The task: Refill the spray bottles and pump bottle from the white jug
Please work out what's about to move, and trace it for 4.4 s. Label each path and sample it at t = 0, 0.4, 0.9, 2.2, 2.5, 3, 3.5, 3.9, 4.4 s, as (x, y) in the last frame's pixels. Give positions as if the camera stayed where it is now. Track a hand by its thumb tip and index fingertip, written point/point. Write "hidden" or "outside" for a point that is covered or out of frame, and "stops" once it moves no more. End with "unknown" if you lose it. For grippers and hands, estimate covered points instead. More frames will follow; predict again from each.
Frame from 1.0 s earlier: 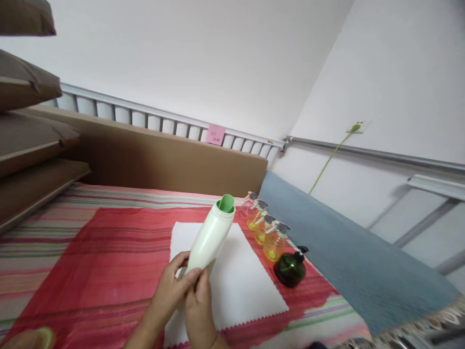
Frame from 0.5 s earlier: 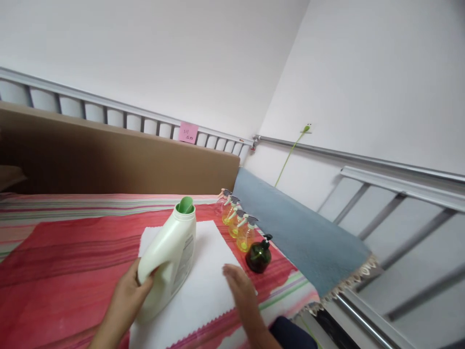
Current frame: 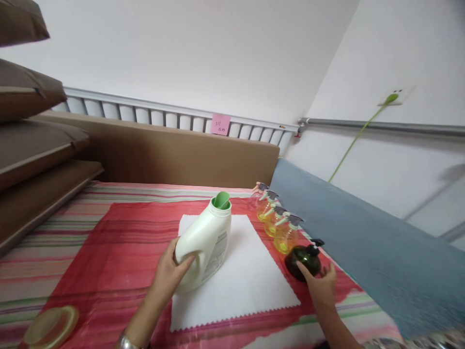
dark green pump bottle: (302, 263) (305, 261) hidden outside outside outside outside outside outside
black pump head: (316, 245) (317, 244) hidden (295, 317) (303, 322) (299, 326) (285, 325) (285, 336) (288, 336)
left hand: (192, 254)/(187, 239) (191, 257)/(180, 237) (223, 306)/(216, 279) (297, 343)/(281, 292) (290, 333)/(273, 293) (288, 334)/(276, 292) (279, 335)/(264, 297) (274, 339)/(258, 305) (268, 320)/(256, 299)
right hand: (297, 260)/(326, 258) (291, 258)/(311, 256) unknown

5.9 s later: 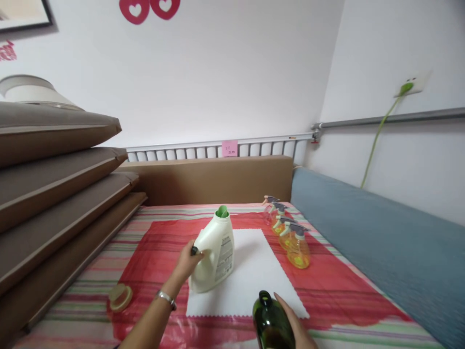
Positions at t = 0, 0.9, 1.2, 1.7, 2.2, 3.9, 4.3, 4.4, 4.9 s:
white detergent jug: (215, 251) (235, 255) (231, 254) (229, 255) (229, 254) (219, 258) (220, 256) (218, 257) (207, 242)
dark green pump bottle: (272, 325) (290, 239) (285, 244) (283, 240) (280, 238) hidden (275, 225) (274, 227) (287, 275)
black pump head: (195, 250) (223, 241) (220, 242) (219, 242) (221, 244) (218, 245) (215, 247) (212, 248) (182, 245)
left hand: (205, 253)/(203, 247) (220, 245)/(228, 240) (218, 245)/(226, 240) (217, 246)/(224, 240) (218, 245)/(225, 242) (214, 248)/(219, 246) (212, 249)/(218, 246) (210, 250)/(216, 246) (194, 245)/(191, 246)
right hand: (281, 341)/(277, 291) (296, 253)/(284, 223) (296, 256)/(278, 231) (295, 247)/(273, 229) (292, 246)/(272, 230) unknown

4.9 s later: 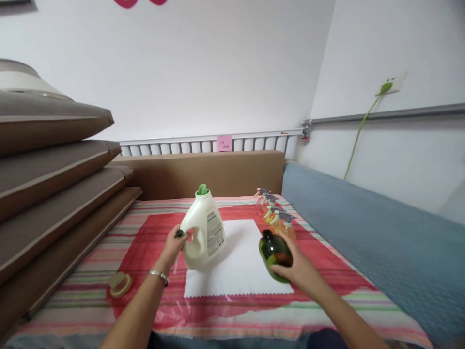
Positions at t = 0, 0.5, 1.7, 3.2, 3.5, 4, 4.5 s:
dark green pump bottle: (275, 256) (269, 292) (221, 302) (219, 298) (220, 297) (219, 292) (217, 294)
black pump head: (179, 234) (188, 246) (192, 253) (207, 251) (207, 253) (204, 251) (199, 253)
left hand: (191, 233)/(188, 234) (199, 246)/(196, 242) (203, 235)/(206, 229) (208, 265)/(207, 242) (209, 267)/(207, 246) (207, 266)/(201, 237) (211, 270)/(204, 241)
right hand: (274, 262)/(276, 231) (270, 302)/(270, 262) (221, 327)/(222, 269) (217, 326)/(223, 262) (218, 326)/(224, 262) (218, 318)/(224, 259) (215, 320)/(222, 260)

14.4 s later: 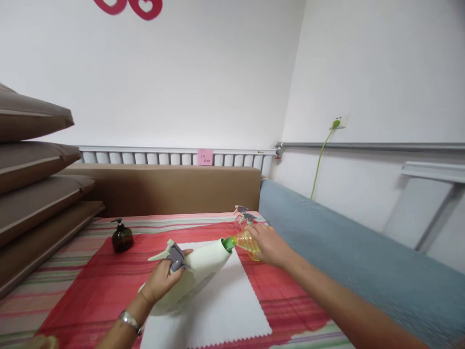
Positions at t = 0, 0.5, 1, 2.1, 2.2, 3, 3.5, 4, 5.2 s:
white detergent jug: (190, 273) (191, 272) (192, 272) (161, 275) (161, 275) (175, 269) stops
yellow spray bottle: (249, 242) (244, 234) (248, 222) (245, 269) (246, 282) outside outside outside outside
gray and white spray trigger head: (173, 256) (176, 253) (179, 255) (125, 263) (125, 263) (74, 282) (133, 283) (152, 307) (107, 306)
left hand: (183, 267)/(191, 250) (184, 266)/(191, 248) (186, 266)/(195, 249) (144, 262)/(152, 252) (145, 262)/(152, 252) (106, 266)/(114, 251) (158, 284)/(163, 264) (180, 305)/(187, 318) (138, 286)/(147, 309)
right hand: (259, 245)/(245, 228) (254, 236)/(239, 226) (239, 233)/(230, 227) (243, 281)/(242, 251) (242, 290)/(242, 259) outside/(180, 347) outside/(189, 325) outside/(189, 318) outside/(174, 338)

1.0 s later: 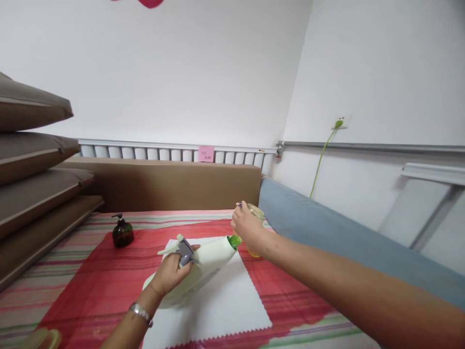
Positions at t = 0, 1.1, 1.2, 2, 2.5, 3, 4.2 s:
white detergent jug: (196, 268) (165, 270) (165, 270) (179, 264) stops
yellow spray bottle: (251, 219) (248, 266) (249, 277) outside (195, 348) outside outside
gray and white spray trigger head: (182, 251) (128, 259) (128, 258) (79, 277) (140, 279) (160, 302) (114, 301)
left hand: (190, 262)/(198, 245) (148, 258)/(155, 247) (148, 257)/(154, 247) (111, 261)/(118, 246) (165, 279)/(169, 260) (188, 300)/(195, 313) (146, 281)/(155, 303)
right hand: (242, 230)/(233, 224) (246, 277)/(245, 248) (245, 286)/(245, 255) outside/(184, 340) outside/(194, 319) outside/(195, 313) outside/(179, 332)

